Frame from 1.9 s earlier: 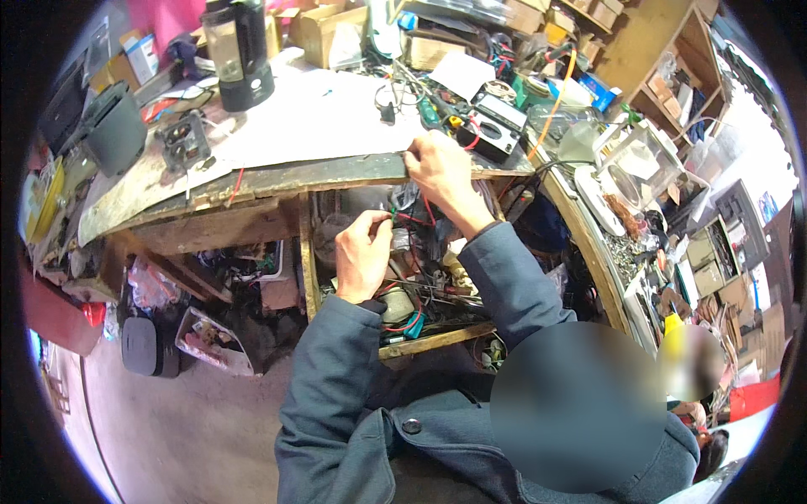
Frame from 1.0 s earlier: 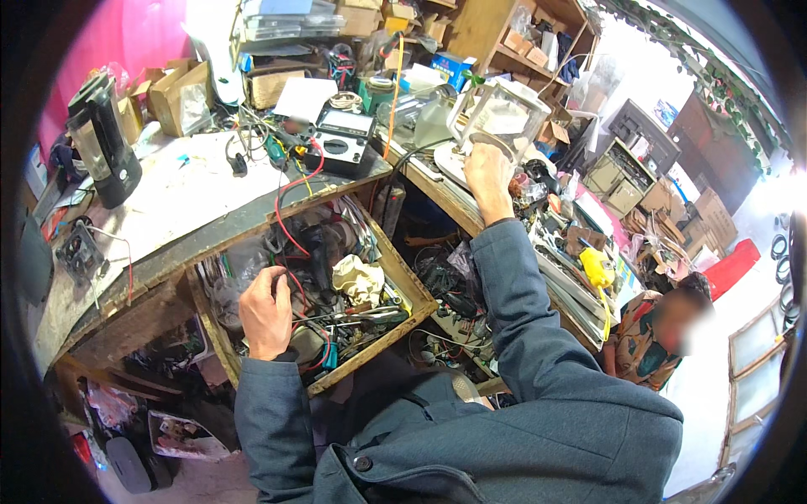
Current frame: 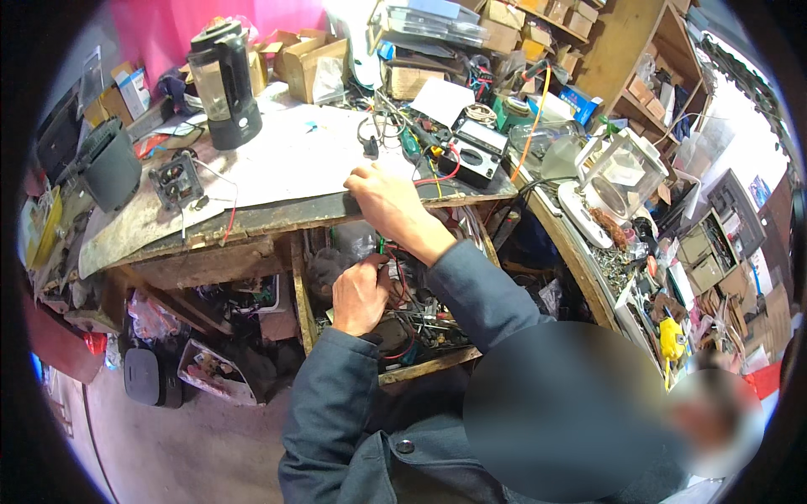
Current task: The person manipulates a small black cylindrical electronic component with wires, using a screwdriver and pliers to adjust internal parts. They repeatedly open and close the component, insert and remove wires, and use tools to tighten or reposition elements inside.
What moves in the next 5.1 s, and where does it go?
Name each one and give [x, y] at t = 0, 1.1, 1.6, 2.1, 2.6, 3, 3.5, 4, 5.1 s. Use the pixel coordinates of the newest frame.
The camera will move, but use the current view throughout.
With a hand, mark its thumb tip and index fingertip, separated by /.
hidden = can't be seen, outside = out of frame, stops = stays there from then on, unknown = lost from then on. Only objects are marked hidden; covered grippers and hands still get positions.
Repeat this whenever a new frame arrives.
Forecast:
small round black connector: [371, 149] [371, 149] [371, 149] [371, 149] [371, 149] [325, 211] [349, 239] [360, 240] [368, 240]
left hand: [384, 270]/[381, 261] [347, 247]/[354, 248] [350, 247]/[354, 246] [352, 241]/[352, 234] [354, 242]/[352, 234] [324, 237]/[336, 226] [321, 237]/[344, 234] [315, 241]/[336, 239] [317, 240]/[337, 239]
right hand: [360, 197]/[357, 188] [363, 254]/[357, 242] [363, 251]/[364, 250] [432, 181]/[434, 177] [364, 167]/[363, 148] [347, 225]/[336, 193] [359, 263]/[343, 231] [352, 269]/[340, 239] [353, 269]/[346, 240]

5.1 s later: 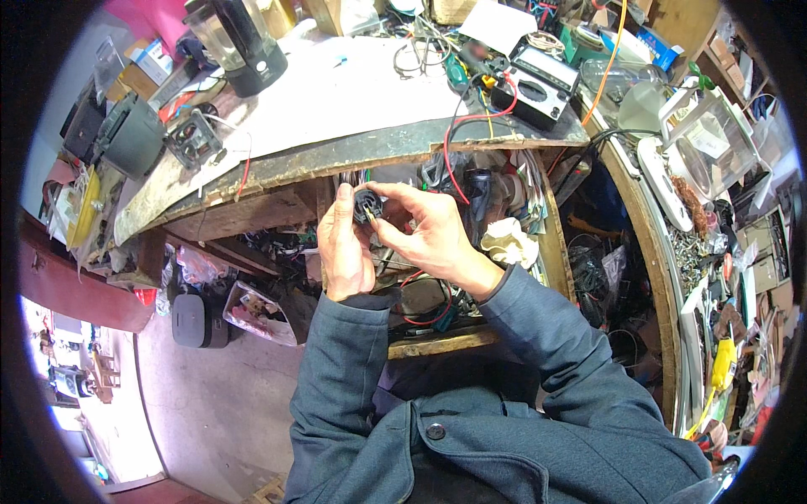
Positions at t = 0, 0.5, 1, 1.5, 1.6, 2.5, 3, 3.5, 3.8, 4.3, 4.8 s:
small round black connector: [366, 205] [367, 204] [368, 196] [374, 195] [375, 196] [379, 194] [382, 193] [360, 182] [367, 179] [364, 183] [362, 189]
metal needle-nose pliers: hidden hidden hidden hidden hidden hidden hidden [450, 291] [450, 291] [452, 299] [316, 319]
left hand: [339, 190]/[365, 187] [337, 192]/[364, 180] [346, 193]/[358, 177] [353, 194]/[360, 174] [354, 194]/[360, 175] [358, 193]/[363, 173] [363, 195]/[368, 173] [339, 187]/[351, 169] [355, 188]/[360, 168] [338, 183]/[363, 179] [337, 186]/[359, 169]
right hand: [379, 224]/[373, 189] [382, 222]/[375, 183] [384, 207]/[383, 174] [388, 205]/[387, 175] [389, 205]/[388, 175] [394, 203]/[394, 172] [397, 199]/[396, 174] [445, 204]/[434, 189] [460, 256]/[475, 248] [513, 282]/[524, 275] [438, 260]/[437, 269]

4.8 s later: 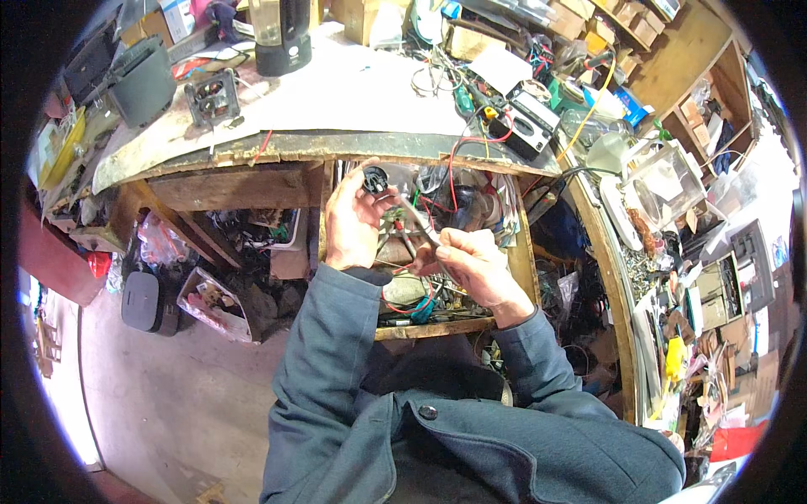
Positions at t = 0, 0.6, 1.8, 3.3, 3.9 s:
small round black connector: [375, 180] [376, 181] [368, 192] [371, 201] [365, 202]
metal needle-nose pliers: [422, 227] [415, 224] [398, 232] [416, 233] [398, 239]
left hand: [355, 172]/[375, 162] [358, 174]/[377, 164] [351, 173]/[374, 182] [347, 176]/[376, 186] [339, 177]/[369, 189]
right hand: [438, 248]/[433, 258] [428, 247]/[423, 249] [398, 269]/[409, 269] [401, 285]/[402, 280] [398, 281]/[398, 275]

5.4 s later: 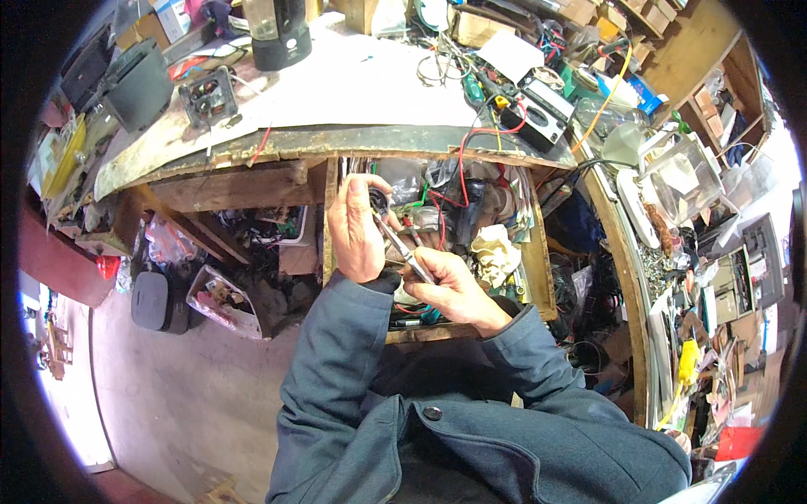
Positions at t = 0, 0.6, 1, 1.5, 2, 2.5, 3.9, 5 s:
small round black connector: [377, 202] [369, 201] [384, 201] [377, 202] [378, 204] [381, 210] [394, 208] [379, 207]
metal needle-nose pliers: [403, 251] [395, 251] [404, 248] [402, 253] [401, 256] [407, 251] [419, 238] [432, 215]
left hand: [352, 179]/[382, 192] [344, 178]/[371, 190] [359, 172]/[391, 191] [349, 175]/[383, 191] [348, 176]/[385, 192] [356, 178]/[390, 198] [379, 175]/[404, 200] [407, 202]/[405, 195]
right hand: [408, 290]/[407, 283] [403, 292]/[406, 288] [407, 280]/[409, 275] [406, 286]/[405, 273] [402, 289]/[405, 281] [419, 300]/[421, 285] [434, 259]/[448, 255] [453, 235]/[464, 238]

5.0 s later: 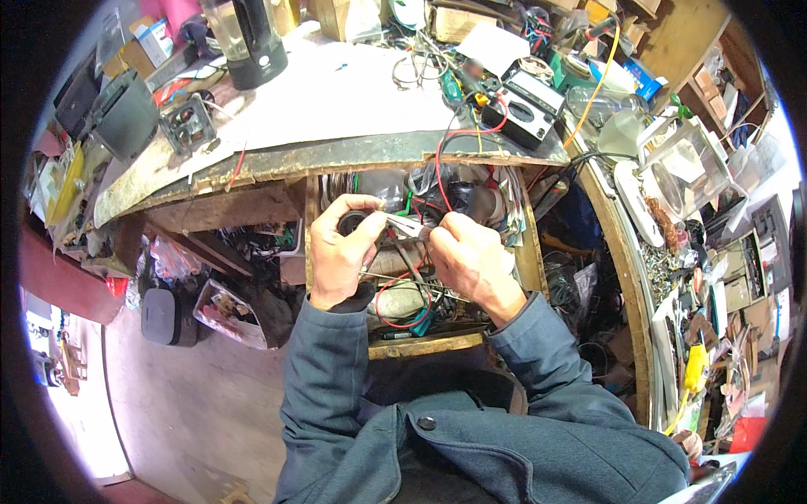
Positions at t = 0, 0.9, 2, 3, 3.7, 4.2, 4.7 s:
small round black connector: [352, 224] [343, 228] [377, 232] [366, 232] [379, 236] [384, 237] [385, 225]
metal needle-nose pliers: [411, 227] [425, 247] [434, 264] stops
tiny metal contact: [383, 212] [348, 192] [408, 214] [406, 214] [401, 219] [405, 216] [443, 181]
left hand: [379, 217]/[378, 210] [332, 199]/[355, 198] [408, 223]/[401, 217] [397, 220]/[395, 219] [399, 225]/[395, 223] [401, 226]/[398, 221] [411, 212]/[404, 206]
right hand: [434, 246]/[445, 249] [434, 262]/[453, 256] [418, 219]/[420, 214] [416, 215]/[416, 218] [409, 220]/[409, 225] [412, 216]/[411, 221] [451, 182]/[455, 178]

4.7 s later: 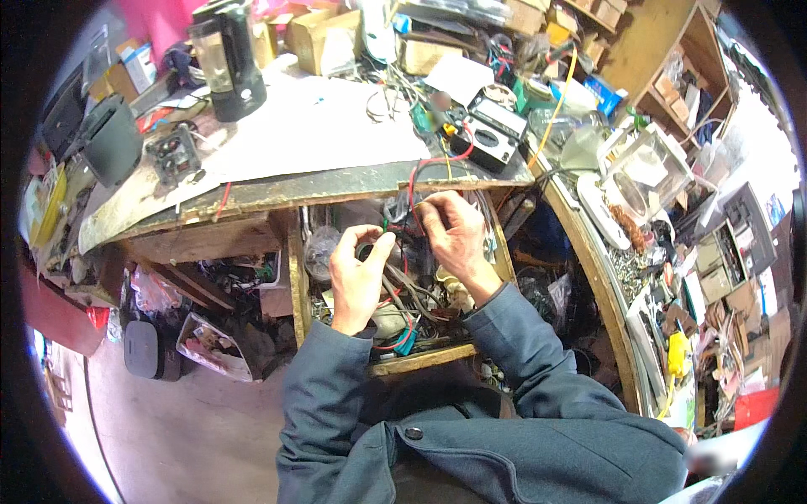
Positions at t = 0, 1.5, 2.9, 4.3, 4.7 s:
small round black connector: [366, 251] [381, 241] [376, 239] [368, 236] [367, 235]
left hand: [389, 238]/[382, 232] [359, 237]/[374, 220] [378, 249]/[361, 228] [370, 250]/[361, 219] [368, 252]/[358, 221]
right hand: [425, 207]/[428, 204] [385, 260]/[386, 224] [386, 251]/[376, 219] [383, 246]/[381, 224] [379, 252]/[374, 217]

